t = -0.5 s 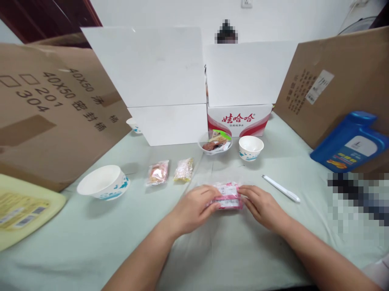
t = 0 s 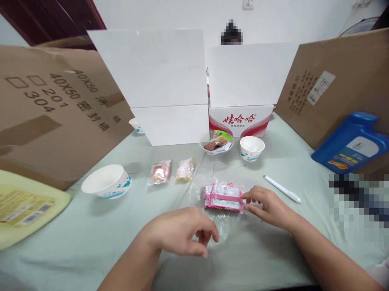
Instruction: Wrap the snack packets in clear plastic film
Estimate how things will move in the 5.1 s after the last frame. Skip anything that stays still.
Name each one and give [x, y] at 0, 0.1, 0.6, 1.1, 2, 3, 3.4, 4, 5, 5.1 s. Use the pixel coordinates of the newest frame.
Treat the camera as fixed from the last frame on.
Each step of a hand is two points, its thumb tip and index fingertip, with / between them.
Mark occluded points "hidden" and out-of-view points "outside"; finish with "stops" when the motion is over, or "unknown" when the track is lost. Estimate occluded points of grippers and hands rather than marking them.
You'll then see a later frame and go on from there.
pink snack packet: [224, 198] [223, 197] [222, 199] [228, 197] [210, 145] [213, 146] stops
clear plastic film sheet: [218, 209] [212, 218] [208, 218] [219, 218] [225, 210] [233, 208] [229, 200] [237, 221] [241, 218] [238, 217]
left hand: [208, 250]/[218, 245] [215, 212]/[222, 215] [216, 213]/[218, 176] [216, 219]/[215, 174] [218, 217]/[218, 187] [213, 204]/[207, 204] [202, 233]/[206, 236] [206, 198]/[209, 193] [215, 207]/[219, 193] [208, 194]/[211, 185]
right hand: [245, 206]/[240, 200] [244, 199]/[235, 199] [225, 207]/[221, 187] [228, 203]/[226, 193] [214, 147]/[218, 140] [261, 213]/[255, 194] [272, 233]/[265, 234] [268, 203]/[263, 201] [267, 194]/[262, 191] [268, 194]/[262, 191]

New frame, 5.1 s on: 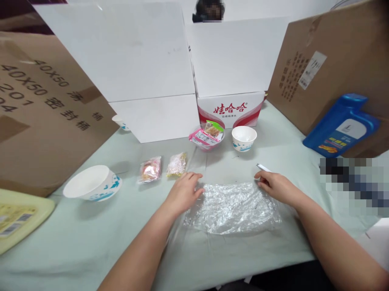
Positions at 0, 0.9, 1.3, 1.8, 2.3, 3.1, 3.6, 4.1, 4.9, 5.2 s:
clear plastic film sheet: [233, 208] [231, 210] [229, 209] [227, 211] [229, 204] [229, 199] [225, 191] [223, 189] [226, 185] [243, 210]
left hand: [202, 188]/[204, 179] [193, 189]/[195, 191] [193, 183]/[194, 181] [193, 214]/[196, 201] [200, 219]/[203, 205] [193, 194]/[193, 197] [191, 188]/[192, 190] [205, 191]/[206, 185] [213, 200]/[207, 180] [235, 243]/[247, 218]
right hand: [261, 183]/[256, 180] [261, 186]/[257, 184] [260, 183]/[257, 182] [259, 214]/[247, 193] [255, 209]/[250, 195] [265, 196]/[264, 199] [256, 179]/[256, 182] [239, 198]/[236, 183] [259, 187]/[254, 189] [285, 235]/[281, 244]

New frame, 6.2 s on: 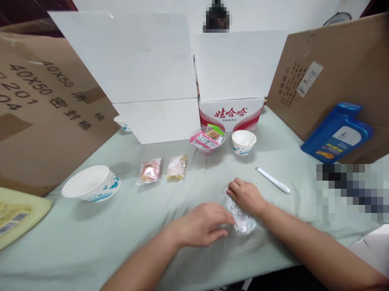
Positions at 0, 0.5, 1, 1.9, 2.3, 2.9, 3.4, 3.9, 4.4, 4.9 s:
clear plastic film sheet: [241, 214] [240, 211] [229, 198] [235, 197] [238, 197] [229, 197] [240, 137] [239, 139] hidden hidden
white pen-shaped cutter: [273, 180] [273, 180] [273, 180] [273, 180] [273, 180] [273, 180] [273, 180] [273, 180] [249, 174] [247, 175]
yellow snack packet: [177, 167] [177, 167] [177, 167] [177, 167] [177, 167] [178, 165] [222, 192] [220, 192] [223, 189] [222, 187]
clear plastic film sheet: [177, 167] [177, 167] [177, 167] [177, 167] [177, 167] [178, 165] [222, 190] [219, 191] [223, 188] [222, 186]
left hand: [228, 233]/[239, 227] [229, 231]/[235, 230] [218, 215]/[226, 208] [219, 211]/[227, 208] [227, 217]/[235, 209] [183, 176]/[183, 165] [209, 207]/[223, 203] [212, 209]/[222, 203] [211, 200]/[222, 187] [214, 200]/[218, 176]
right hand: [228, 190]/[231, 190] [236, 195]/[233, 195] [236, 227]/[228, 207] [237, 186]/[237, 187] [244, 181]/[242, 182] [234, 200]/[227, 198] [249, 136]/[244, 133] [242, 141]/[240, 139] [253, 177]/[250, 173] [256, 180]/[251, 177]

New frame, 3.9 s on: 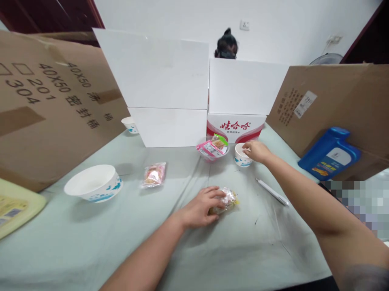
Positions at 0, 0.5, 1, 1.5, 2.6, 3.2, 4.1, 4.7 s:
white pen-shaped cutter: [273, 192] [252, 184] [251, 185] [273, 193] stops
yellow snack packet: [225, 200] [228, 198] [227, 196] [232, 207] [219, 203] [233, 200] [228, 200] [225, 203]
clear plastic film sheet: [225, 199] [228, 197] [228, 195] [233, 206] [232, 206] [230, 200] [229, 197] [223, 195]
left hand: [215, 218]/[225, 212] [215, 209]/[227, 196] [217, 208]/[222, 185] [225, 212]/[230, 205] [187, 181]/[185, 173] [204, 188]/[206, 190] [217, 205]/[218, 196] [197, 181]/[197, 177]
right hand: [245, 153]/[243, 151] [255, 188]/[252, 184] [258, 192]/[253, 188] [237, 208]/[232, 201] [269, 185]/[265, 186] [259, 190]/[254, 186] [241, 198]/[236, 186] [247, 198]/[241, 196]

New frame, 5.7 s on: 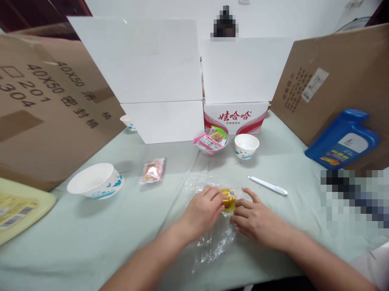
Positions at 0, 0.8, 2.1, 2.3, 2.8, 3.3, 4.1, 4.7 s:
yellow snack packet: [227, 200] [218, 138] stops
clear plastic film sheet: [214, 222] [237, 205] [225, 213] [213, 213] [222, 202] [225, 198] [227, 204] [221, 194]
left hand: [220, 208]/[225, 204] [226, 222]/[222, 191] [213, 232]/[215, 191] [201, 223]/[205, 187] [198, 219]/[204, 185] [203, 248]/[207, 227] [203, 212]/[203, 207] [196, 182]/[196, 173]
right hand: [235, 224]/[234, 226] [260, 207]/[270, 193] [220, 171]/[217, 170] [224, 208]/[221, 192] [235, 191]/[242, 176] [255, 247]/[245, 226] [258, 211]/[253, 211] [247, 181]/[244, 179]

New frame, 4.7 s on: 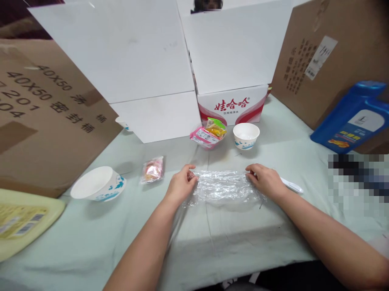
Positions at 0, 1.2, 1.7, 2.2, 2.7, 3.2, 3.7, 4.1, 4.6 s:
left hand: [196, 177]/[195, 169] [202, 184]/[205, 184] [196, 175]/[197, 174] [201, 173]/[204, 171] [219, 192]/[222, 177] [221, 197]/[225, 179] [191, 178]/[190, 167] [198, 202]/[194, 194] [199, 191]/[194, 186]
right hand: [249, 173]/[246, 170] [255, 171]/[252, 164] [252, 168]/[248, 161] [250, 168]/[246, 163] [250, 181]/[248, 163] [265, 178]/[261, 172] [236, 192]/[234, 172] [239, 185]/[240, 167] [239, 185]/[239, 167]

